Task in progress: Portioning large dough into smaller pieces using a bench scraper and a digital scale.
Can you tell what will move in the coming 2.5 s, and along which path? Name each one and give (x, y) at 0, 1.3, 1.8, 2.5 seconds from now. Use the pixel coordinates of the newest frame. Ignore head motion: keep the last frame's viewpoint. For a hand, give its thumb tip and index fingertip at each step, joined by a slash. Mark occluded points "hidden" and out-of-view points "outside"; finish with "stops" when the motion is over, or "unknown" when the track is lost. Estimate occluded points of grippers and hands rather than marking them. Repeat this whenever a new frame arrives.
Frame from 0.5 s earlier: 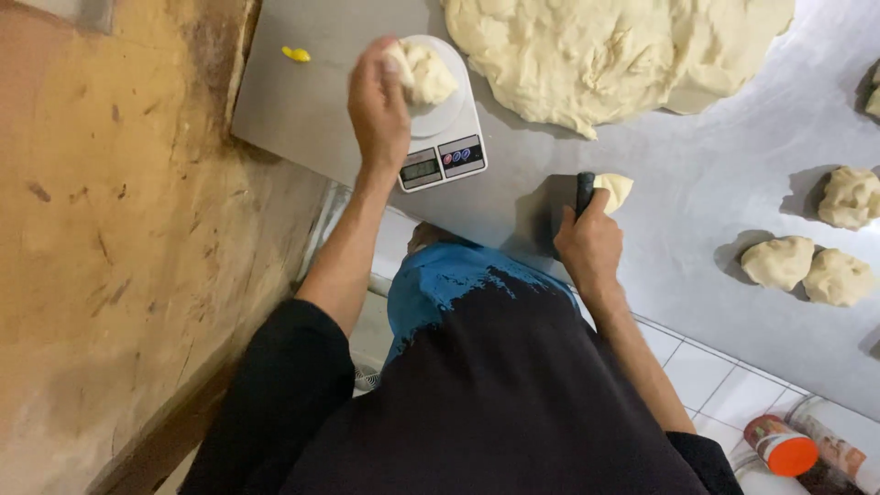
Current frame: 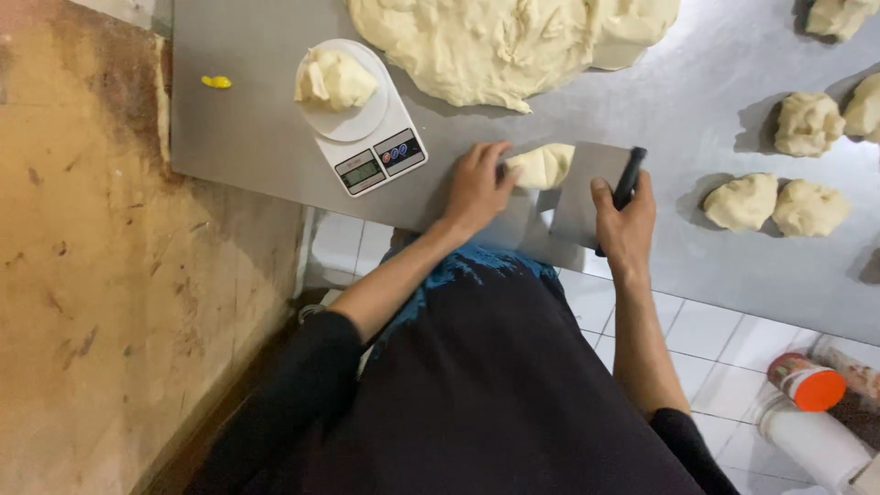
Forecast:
metal bench scraper with black handle: (600, 193) (527, 185) (569, 189) (574, 185)
small wedge of dough: (542, 166) (542, 166) (542, 166) (522, 171)
left hand: (516, 169)/(508, 151) (412, 137)/(404, 129) (388, 103)/(376, 78) (497, 177)/(493, 169)
right hand: (596, 181)/(610, 181) (524, 189)/(544, 181) (565, 182)/(584, 176) (573, 178)/(593, 172)

